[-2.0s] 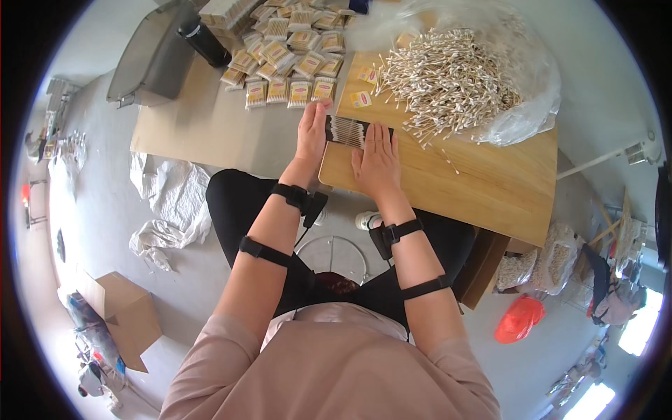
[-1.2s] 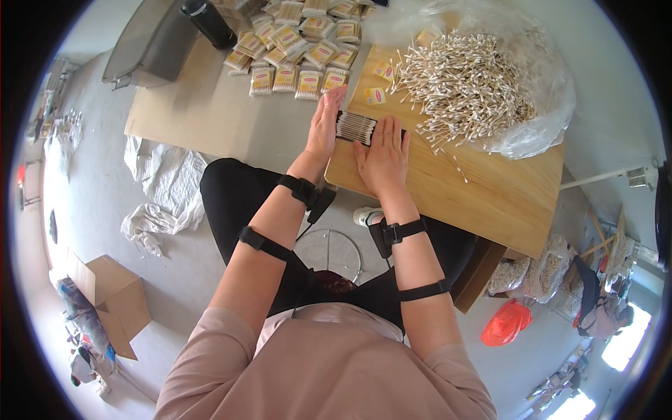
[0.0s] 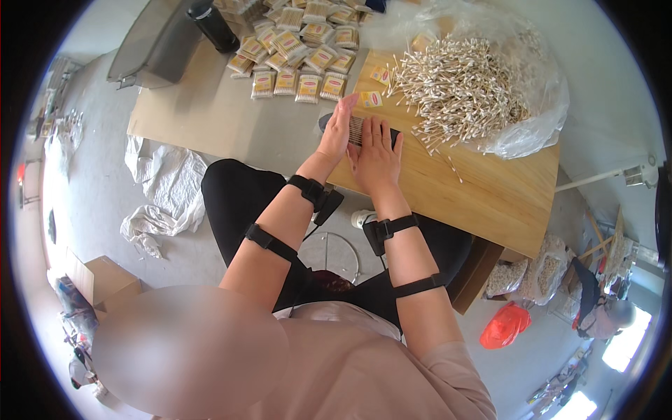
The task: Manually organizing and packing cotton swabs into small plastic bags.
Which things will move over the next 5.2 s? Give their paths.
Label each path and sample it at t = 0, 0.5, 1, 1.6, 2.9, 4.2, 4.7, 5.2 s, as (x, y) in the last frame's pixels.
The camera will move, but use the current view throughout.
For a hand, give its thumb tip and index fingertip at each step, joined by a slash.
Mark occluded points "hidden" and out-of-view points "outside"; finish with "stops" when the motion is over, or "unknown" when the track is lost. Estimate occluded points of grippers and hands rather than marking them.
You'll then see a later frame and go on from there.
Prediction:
yellow paper label: (371, 99) (371, 99) (371, 99) (372, 100) (371, 133) (357, 128) stops
left hand: (341, 100)/(357, 95) (319, 100)/(335, 91) (320, 99)/(340, 91) (334, 101)/(354, 97) (335, 95)/(356, 94) (324, 94)/(347, 91) stops

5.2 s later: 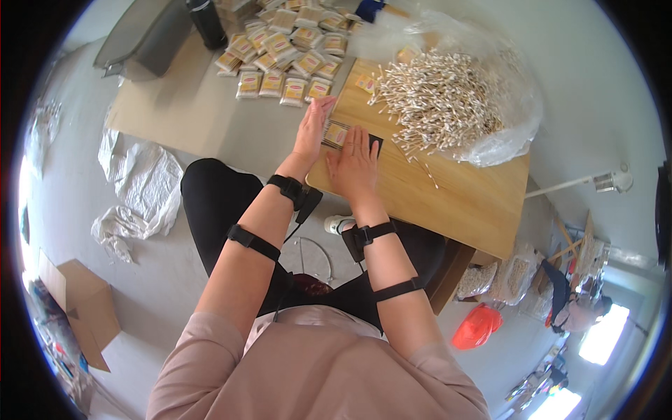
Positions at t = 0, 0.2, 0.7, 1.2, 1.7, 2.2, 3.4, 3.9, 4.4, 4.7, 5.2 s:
bunch of cotton swabs: (335, 134) (343, 137) (348, 140) stops
bunch of cotton swabs: hidden hidden hidden (380, 158) (381, 166) (384, 168) (370, 176) stops
left hand: (313, 99)/(334, 96) (315, 101)/(328, 96) (393, 161)/(395, 140) (376, 180)/(380, 161) (379, 174)/(379, 159) (380, 174)/(381, 154) (365, 155)/(367, 144) (359, 154)/(364, 143) (368, 153)/(373, 149) (376, 154)/(381, 151) (381, 149)/(382, 139)
right hand: (333, 153)/(356, 129) (342, 154)/(363, 130) (399, 177)/(423, 165) (387, 180)/(398, 161) (402, 164)/(409, 150) (406, 170)/(409, 167) (397, 163)/(402, 158) (393, 171)/(395, 171) (394, 172)/(394, 170) (389, 177)/(390, 171) (396, 158)/(400, 148)

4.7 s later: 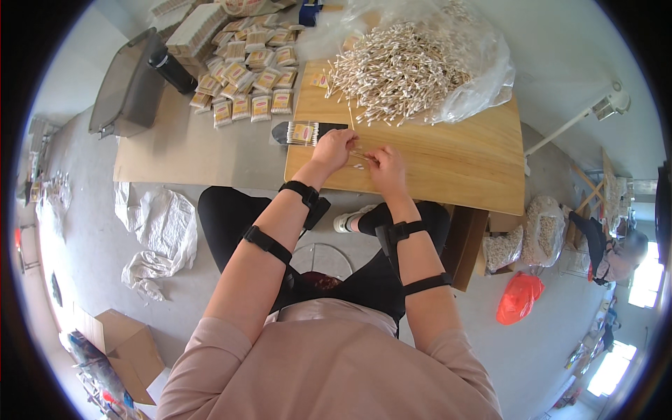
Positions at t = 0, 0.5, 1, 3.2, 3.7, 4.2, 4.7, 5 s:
left hand: (351, 142)/(354, 138) (354, 136)/(353, 126) (347, 151)/(351, 148) (356, 122)/(350, 120) (340, 133)/(333, 131) (337, 119)/(332, 117) (337, 130)/(332, 128) (336, 128)/(334, 126)
right hand: (369, 160)/(368, 154) (370, 140)/(371, 129) (386, 148)/(386, 146) (381, 148)/(385, 149) (374, 147)/(377, 144) (361, 144)/(361, 143) (361, 137)/(361, 133) (359, 139)/(360, 136)

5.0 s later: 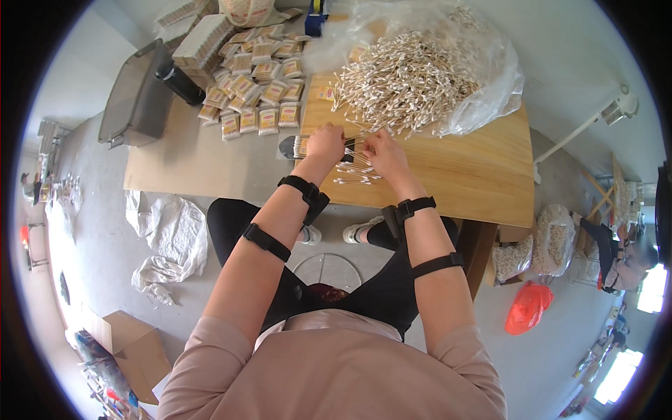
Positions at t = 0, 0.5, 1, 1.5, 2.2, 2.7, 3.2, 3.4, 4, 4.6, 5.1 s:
left hand: (343, 141)/(340, 138) (343, 142)/(351, 141) (351, 151)/(357, 149) (337, 140)/(349, 137) (364, 176)/(359, 142) (373, 166)/(364, 143) (365, 167)/(357, 144) (363, 166)/(358, 144) unknown
right hand: (366, 151)/(367, 148) (370, 154)/(371, 154) (382, 156)/(382, 151) (369, 148)/(366, 140) (373, 170)/(383, 153) (359, 174)/(368, 149) (364, 170)/(370, 149) (386, 174)/(380, 166) (379, 182)/(370, 178) (381, 180)/(373, 172) (381, 178)/(374, 170)

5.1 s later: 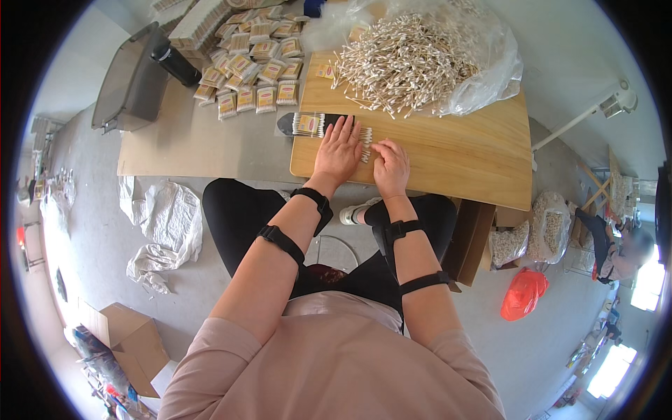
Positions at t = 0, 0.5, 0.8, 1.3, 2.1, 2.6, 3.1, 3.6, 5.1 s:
bunch of cotton swabs: (364, 145) (365, 145) (365, 146) (365, 145) (357, 143) (352, 142) (343, 131) (334, 128) (318, 126)
right hand: (380, 157)/(374, 148) (379, 155)/(374, 143) (378, 154)/(374, 141) (375, 152)/(372, 139) (365, 158)/(368, 138) (355, 150)/(364, 126) (349, 138)/(360, 115) (338, 135)/(347, 112) (330, 109)/(327, 102)

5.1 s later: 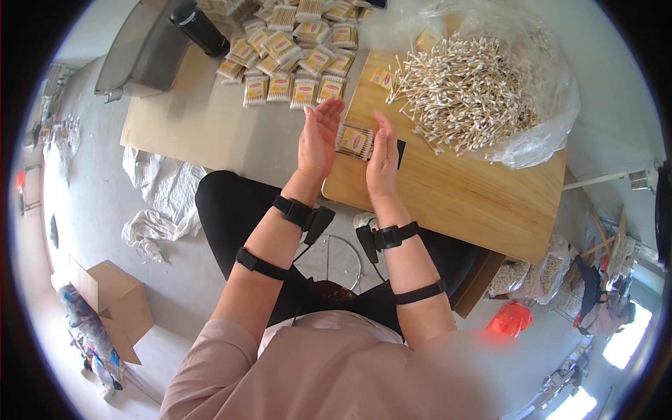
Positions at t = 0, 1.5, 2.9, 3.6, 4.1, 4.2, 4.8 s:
left hand: (306, 107)/(335, 97) (369, 151)/(372, 125) (368, 134)/(362, 106) (316, 106)/(335, 94) (319, 102)/(341, 94) (322, 103)/(340, 94) (365, 140)/(360, 112)
right hand: (382, 130)/(378, 115) (402, 164)/(401, 156) (389, 166)/(393, 156) (347, 166)/(376, 138) (350, 156)/(378, 127) (350, 155)/(377, 127) (431, 158)/(442, 149)

